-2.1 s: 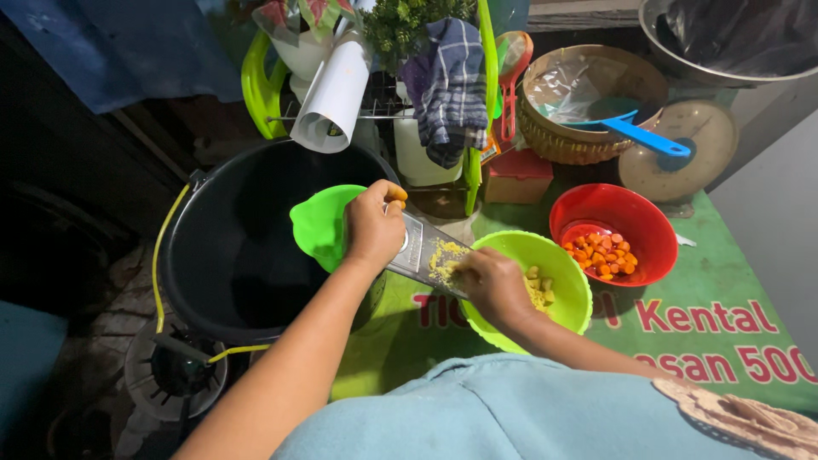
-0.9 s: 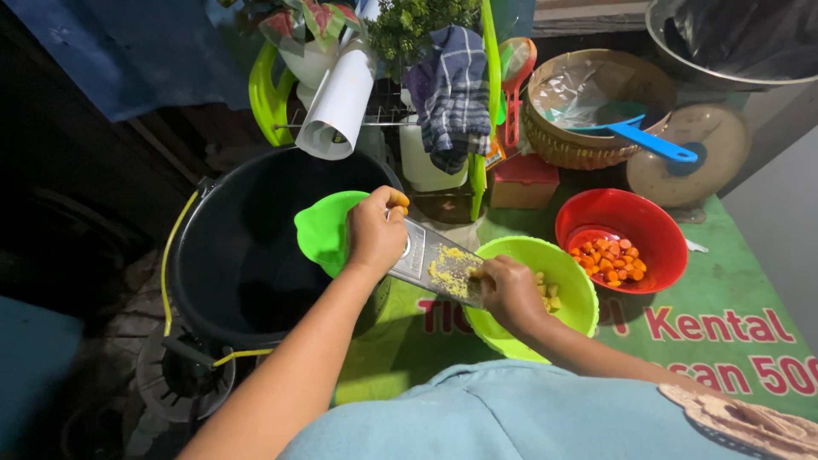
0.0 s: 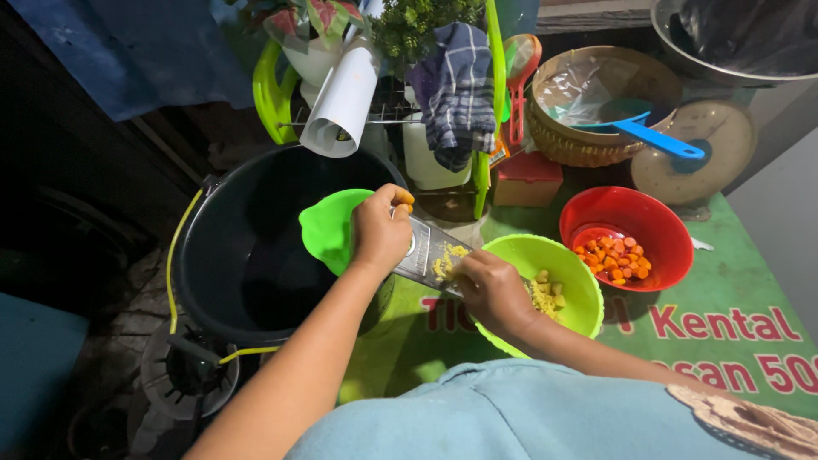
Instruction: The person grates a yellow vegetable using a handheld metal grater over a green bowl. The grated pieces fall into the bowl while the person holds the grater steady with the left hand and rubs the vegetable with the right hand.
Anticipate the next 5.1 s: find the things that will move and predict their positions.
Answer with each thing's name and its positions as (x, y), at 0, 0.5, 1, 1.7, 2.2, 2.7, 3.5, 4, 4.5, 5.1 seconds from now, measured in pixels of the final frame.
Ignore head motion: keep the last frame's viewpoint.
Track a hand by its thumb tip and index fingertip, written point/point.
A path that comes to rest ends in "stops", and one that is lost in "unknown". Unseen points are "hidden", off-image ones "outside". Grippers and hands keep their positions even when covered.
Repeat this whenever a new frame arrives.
small yellow ginger piece: (452, 270) (447, 264) (451, 264) (491, 275) (467, 269) (464, 264) (494, 273) stops
right hand: (463, 278)/(459, 276) (456, 278)/(454, 275) (464, 277)/(459, 273) (490, 275)/(495, 273) (481, 272)/(475, 271) (480, 278)/(473, 271) (494, 276)/(494, 270) stops

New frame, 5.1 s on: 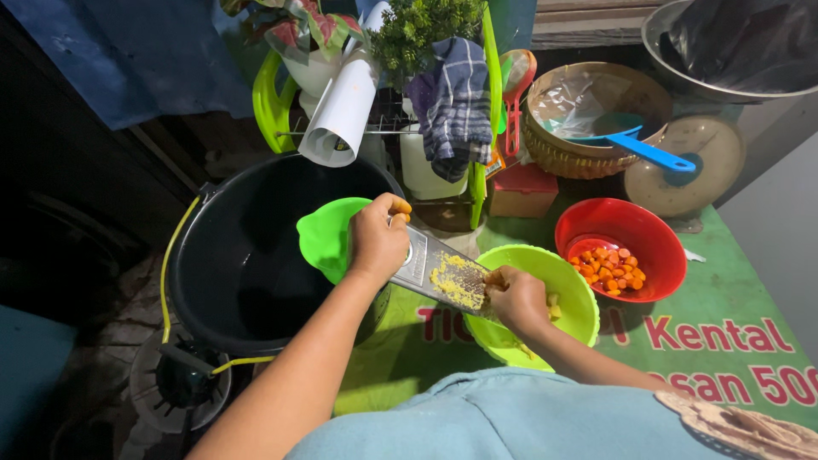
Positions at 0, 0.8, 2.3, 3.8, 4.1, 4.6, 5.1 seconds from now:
flat metal grater: (447, 275) (447, 275) (457, 277) (442, 275) (441, 276) (432, 277) (430, 278)
lime green plastic bowl: (532, 308) (532, 308) (532, 308) (504, 305) stops
small yellow ginger piece: hidden hidden (544, 275) hidden (583, 319) (472, 288) (470, 284)
left hand: (401, 215)/(406, 208) (402, 217)/(406, 210) (402, 215)/(407, 208) (397, 205)/(403, 195) (392, 217)/(396, 205) (388, 224)/(393, 210) (386, 225)/(394, 212)
right hand: (489, 287)/(490, 282) (493, 283)/(489, 278) (540, 285)/(540, 281) (538, 320)/(536, 311) (540, 317)/(534, 304) (470, 289)/(470, 283) (469, 286)/(470, 279)

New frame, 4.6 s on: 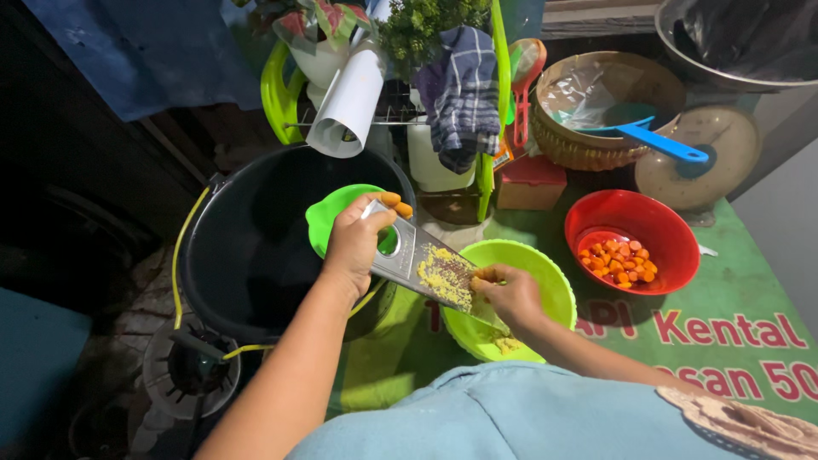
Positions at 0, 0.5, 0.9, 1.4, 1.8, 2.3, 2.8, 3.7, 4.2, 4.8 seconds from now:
small yellow ginger piece: (477, 281) (475, 277) (448, 266) (443, 264) (465, 269) (443, 262) (461, 268) (476, 273) (454, 259) (472, 270)
left hand: (392, 216)/(397, 201) (390, 217)/(398, 204) (389, 215)/(394, 204) (396, 218)/(401, 211) (395, 207)/(399, 207) (392, 202)/(403, 213) stops
right hand: (475, 283)/(475, 276) (473, 280)/(475, 272) (455, 274)/(455, 264) (452, 270)/(449, 259) (466, 270)/(465, 266) (447, 265)/(446, 259) (460, 271)/(462, 268) (472, 273)/(474, 270) (455, 264)/(460, 257) (468, 272)/(472, 269)

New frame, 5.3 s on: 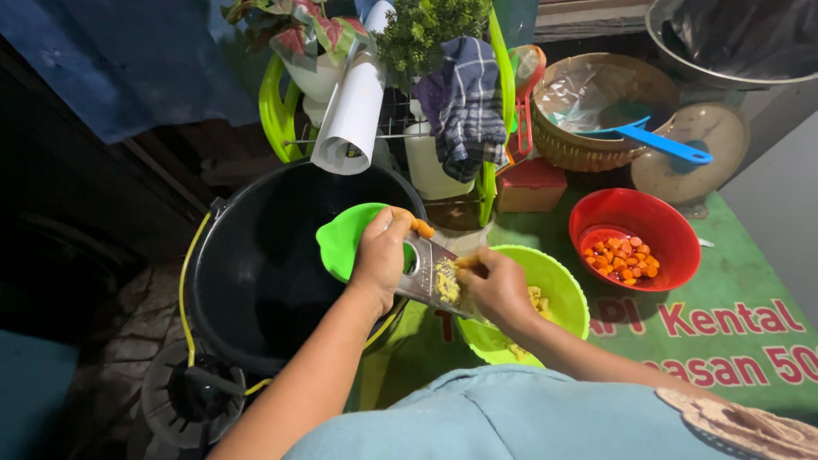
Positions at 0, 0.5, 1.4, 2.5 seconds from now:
small yellow ginger piece: (459, 267) (458, 267) (485, 280) (489, 282)
right hand: (460, 273)/(462, 267) (460, 274)/(461, 270) (480, 282)/(481, 278) (483, 286)/(485, 283)

